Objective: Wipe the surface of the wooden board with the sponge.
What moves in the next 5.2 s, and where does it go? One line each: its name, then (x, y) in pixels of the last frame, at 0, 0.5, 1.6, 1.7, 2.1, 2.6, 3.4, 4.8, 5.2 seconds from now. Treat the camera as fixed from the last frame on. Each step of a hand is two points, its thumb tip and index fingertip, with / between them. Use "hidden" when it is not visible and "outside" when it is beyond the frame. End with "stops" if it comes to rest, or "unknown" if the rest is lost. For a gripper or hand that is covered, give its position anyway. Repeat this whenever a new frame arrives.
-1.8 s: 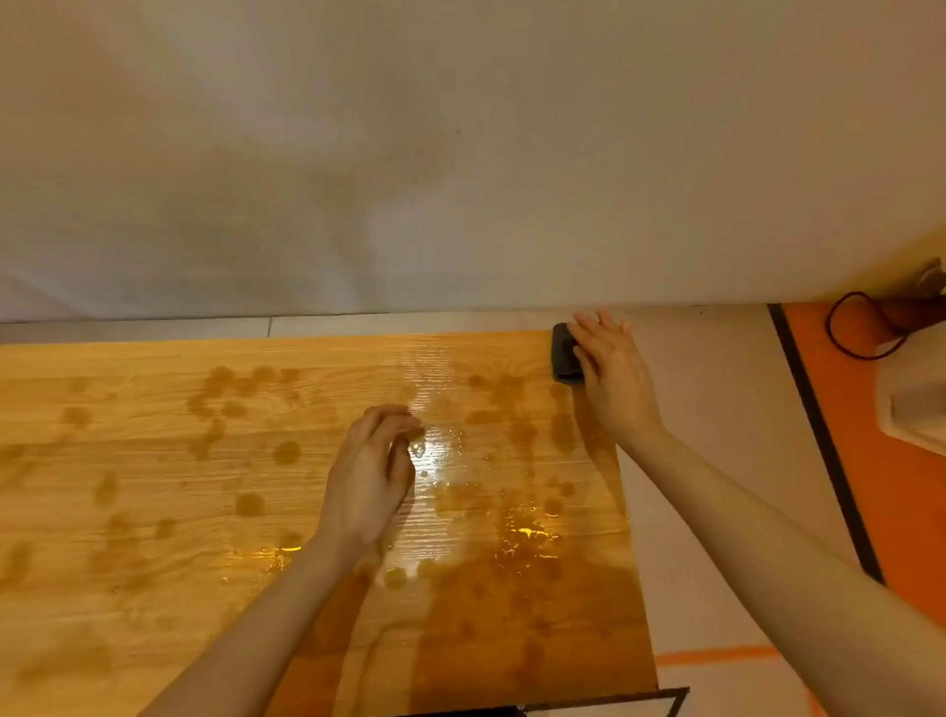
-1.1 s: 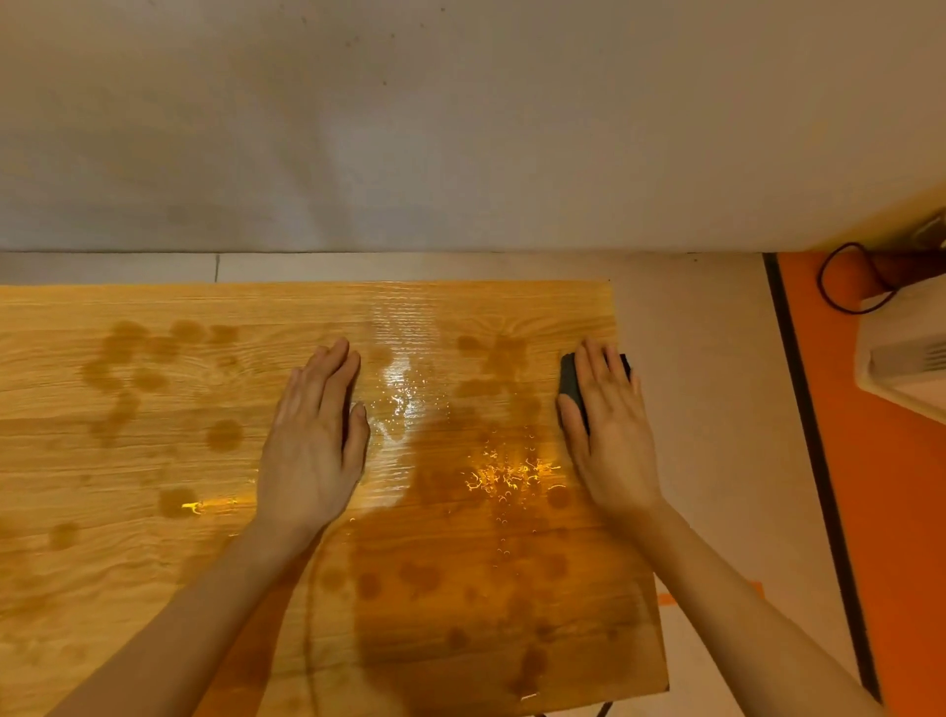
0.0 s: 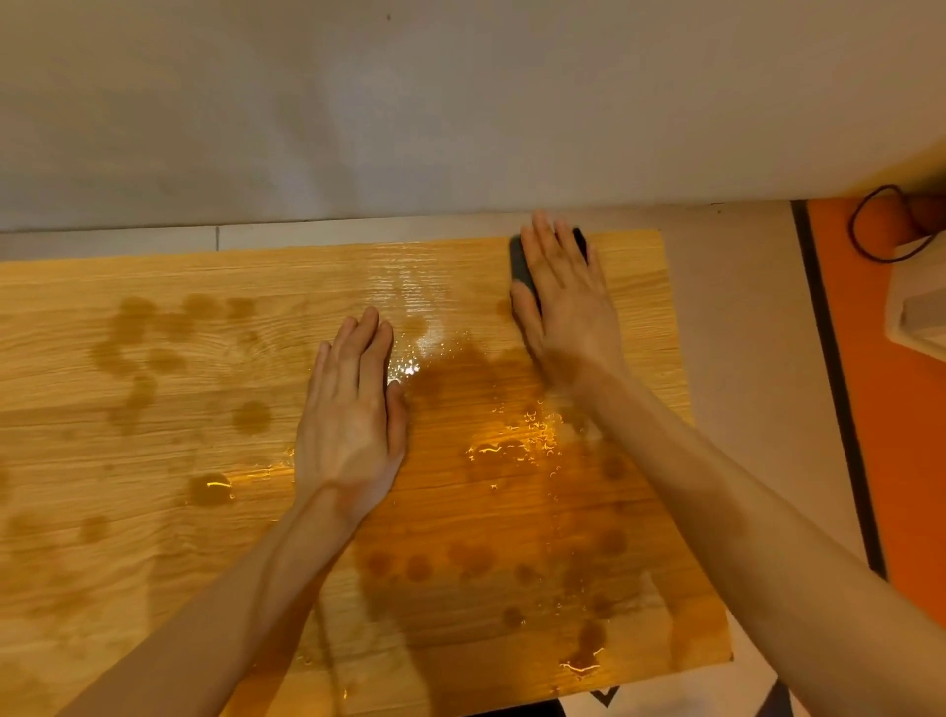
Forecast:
dark gray sponge: (544, 266) (496, 243) (573, 356) (500, 381) (581, 398) (542, 411) (540, 397) (663, 430) (532, 537)
left hand: (388, 377)/(375, 319) (390, 375)/(377, 322) (385, 378)/(373, 325) (389, 380)/(375, 326) (387, 379)/(375, 325) (419, 490)/(399, 432) (425, 484)/(395, 431) (426, 490)/(395, 434) (441, 593)/(411, 527)
right hand: (524, 276)/(535, 224) (474, 256)/(486, 203) (546, 368)/(579, 318) (469, 402)/(487, 341) (550, 412)/(577, 358) (515, 434)/(527, 376) (516, 421)/(524, 363) (643, 450)/(654, 395) (501, 569)/(517, 498)

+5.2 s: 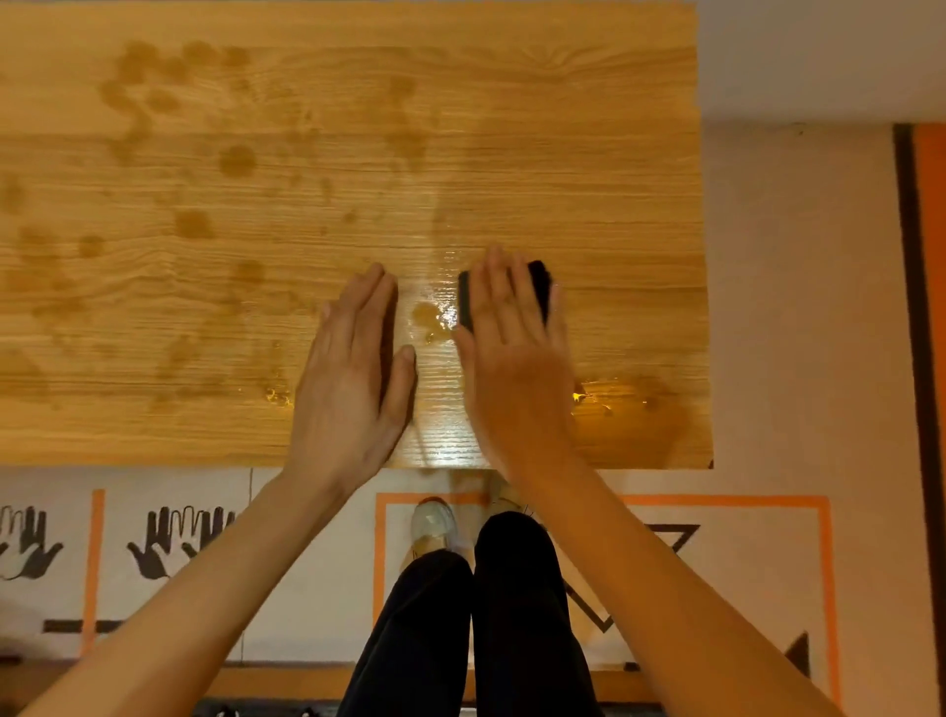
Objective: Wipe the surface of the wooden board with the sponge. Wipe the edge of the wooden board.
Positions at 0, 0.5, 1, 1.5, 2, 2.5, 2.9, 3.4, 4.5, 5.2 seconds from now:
dark gray sponge: (501, 297) (500, 320) (476, 360) (476, 413) (550, 417) (672, 403) (455, 415) (454, 433) (690, 443) (735, 404)
left hand: (402, 340)/(379, 275) (399, 343)/(381, 282) (399, 339)/(377, 281) (401, 341)/(379, 281) (398, 341)/(377, 280) (402, 343)/(379, 281) (402, 343)/(380, 282) (400, 341)/(378, 279) (404, 343)/(385, 279) (618, 211)/(599, 153)
right hand: (464, 319)/(491, 260) (458, 341)/(486, 279) (445, 388)/(468, 323) (442, 434)/(469, 370) (521, 434)/(544, 376) (653, 409)/(677, 349) (432, 451)/(437, 380) (464, 452)/(436, 411) (665, 468)/(682, 410) (719, 416)/(732, 350)

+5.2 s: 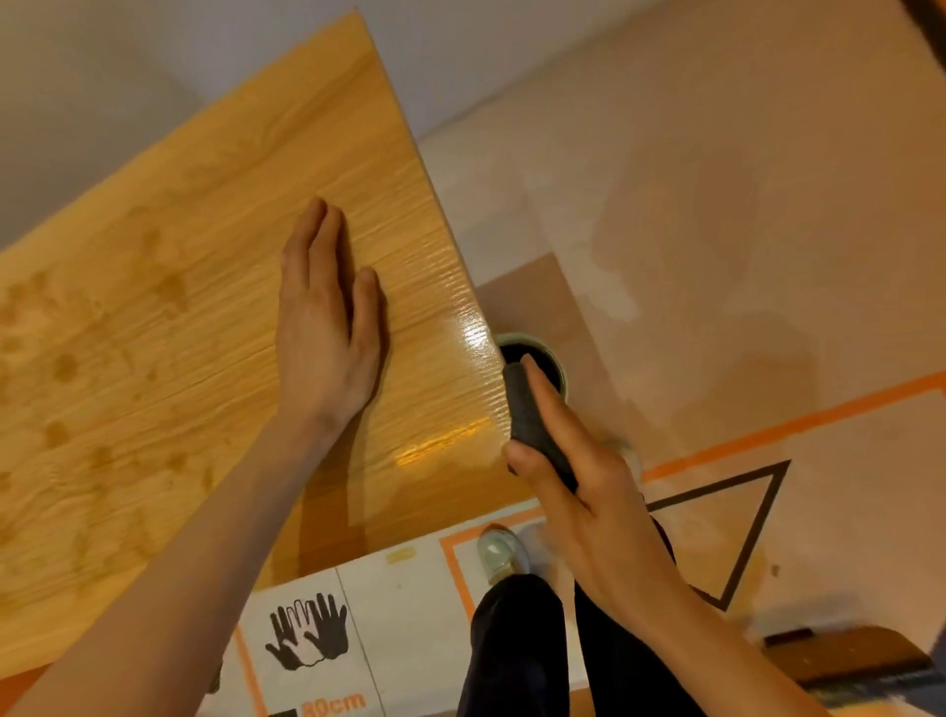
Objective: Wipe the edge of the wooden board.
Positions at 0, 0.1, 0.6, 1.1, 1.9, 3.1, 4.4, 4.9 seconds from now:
dark gray sponge: (535, 423) (515, 376) (513, 359) (465, 266) (397, 118) hidden (128, 185) (84, 204)
left hand: (360, 265)/(327, 214) (359, 266)/(327, 215) (362, 273)/(332, 218) (365, 278)/(336, 224) (215, 231)/(185, 185) (133, 260)/(106, 219) (31, 316)/outside (37, 317)/outside
right hand: (507, 451)/(525, 358) (484, 396)/(506, 316) (488, 380)/(519, 292) (430, 274)/(469, 215) (372, 108)/(402, 75) (183, 71)/(242, 91) (83, 158)/(139, 183) (50, 190)/(90, 207)

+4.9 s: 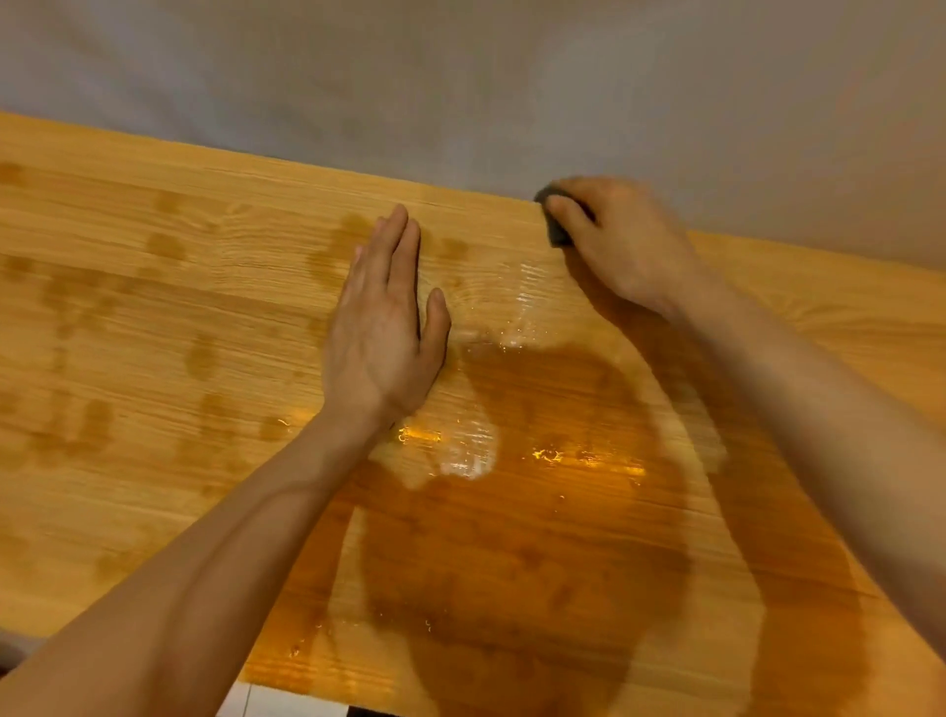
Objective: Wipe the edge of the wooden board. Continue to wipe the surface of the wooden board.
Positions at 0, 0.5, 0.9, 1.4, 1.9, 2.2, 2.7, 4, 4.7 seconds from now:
dark gray sponge: (559, 214) (669, 318) (657, 259) (610, 277) (555, 302) (534, 278) (502, 285) (459, 358) (433, 393)
left hand: (431, 282)/(400, 216) (430, 282)/(399, 216) (430, 282)/(401, 213) (430, 280)/(400, 214) (433, 280)/(402, 218) (433, 284)/(405, 215) (316, 326)/(293, 258) (313, 330)/(295, 259) (315, 336)/(294, 261)
right hand: (557, 190)/(547, 211) (643, 354)/(655, 302) (636, 255)/(663, 205) (588, 279)/(607, 224) (531, 308)/(546, 248) (510, 280)/(523, 225) (491, 279)/(490, 229) (425, 358)/(462, 313) (407, 409)/(427, 348)

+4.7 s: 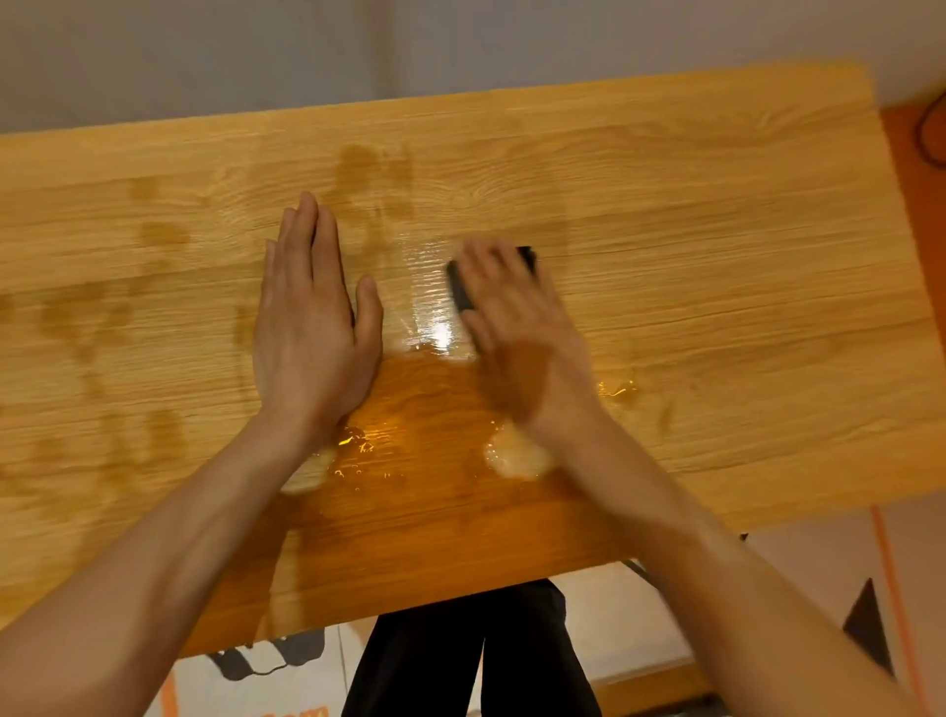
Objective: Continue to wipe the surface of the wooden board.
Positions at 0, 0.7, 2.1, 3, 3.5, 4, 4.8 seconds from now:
dark gray sponge: (489, 285) (730, 260) (639, 281) (469, 337) (609, 368) (599, 436) (656, 471)
left hand: (354, 273)/(306, 205) (379, 352)/(346, 283) (394, 393)/(356, 326) (388, 390)/(354, 321) (380, 417)/(350, 349) (373, 476)/(344, 403) (370, 475)/(341, 403)
right hand: (470, 309)/(469, 245) (717, 257)/(724, 209) (621, 286)/(615, 232) (454, 351)/(435, 301) (592, 376)/(588, 319) (583, 450)/(588, 390) (637, 475)/(650, 423)

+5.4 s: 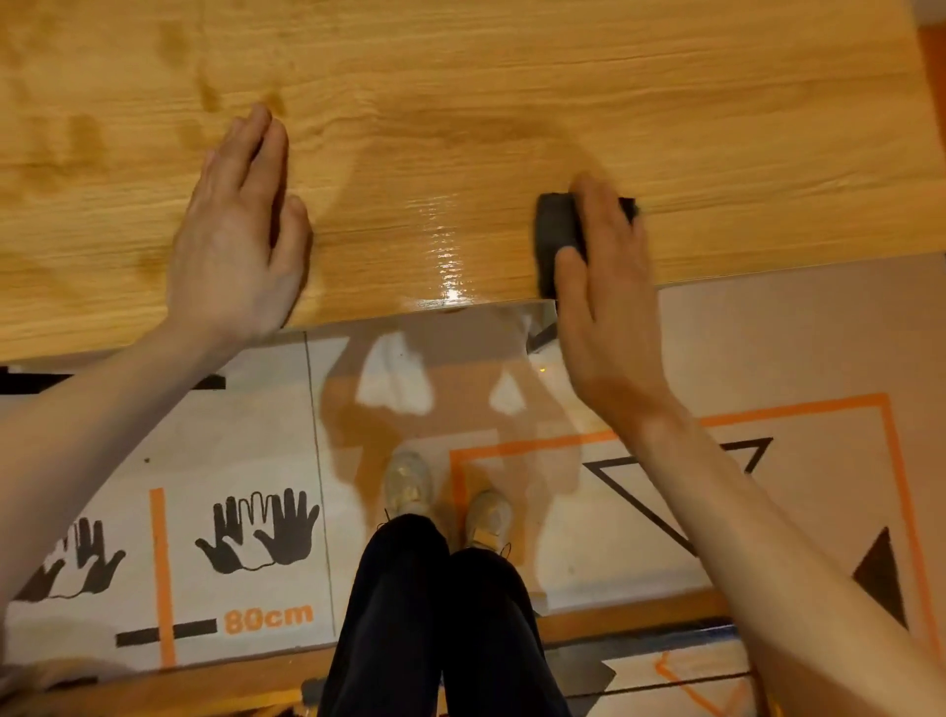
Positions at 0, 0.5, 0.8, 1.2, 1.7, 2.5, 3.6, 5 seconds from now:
dark gray sponge: (578, 244) (608, 264) (439, 284) (431, 284) (438, 279) (360, 289) (231, 166) (172, 168)
left hand: (291, 189)/(265, 118) (291, 188)/(265, 117) (290, 188)/(266, 116) (288, 192)/(264, 125) (110, 234)/(104, 165) (65, 235)/(65, 170) (57, 230)/(39, 158) (59, 233)/(42, 161)
right hand: (573, 241)/(585, 180) (597, 300)/(585, 237) (477, 302)/(432, 266) (404, 310)/(409, 249) (441, 304)/(419, 255) (353, 297)/(337, 242) (195, 170)/(212, 115) (149, 190)/(149, 134)

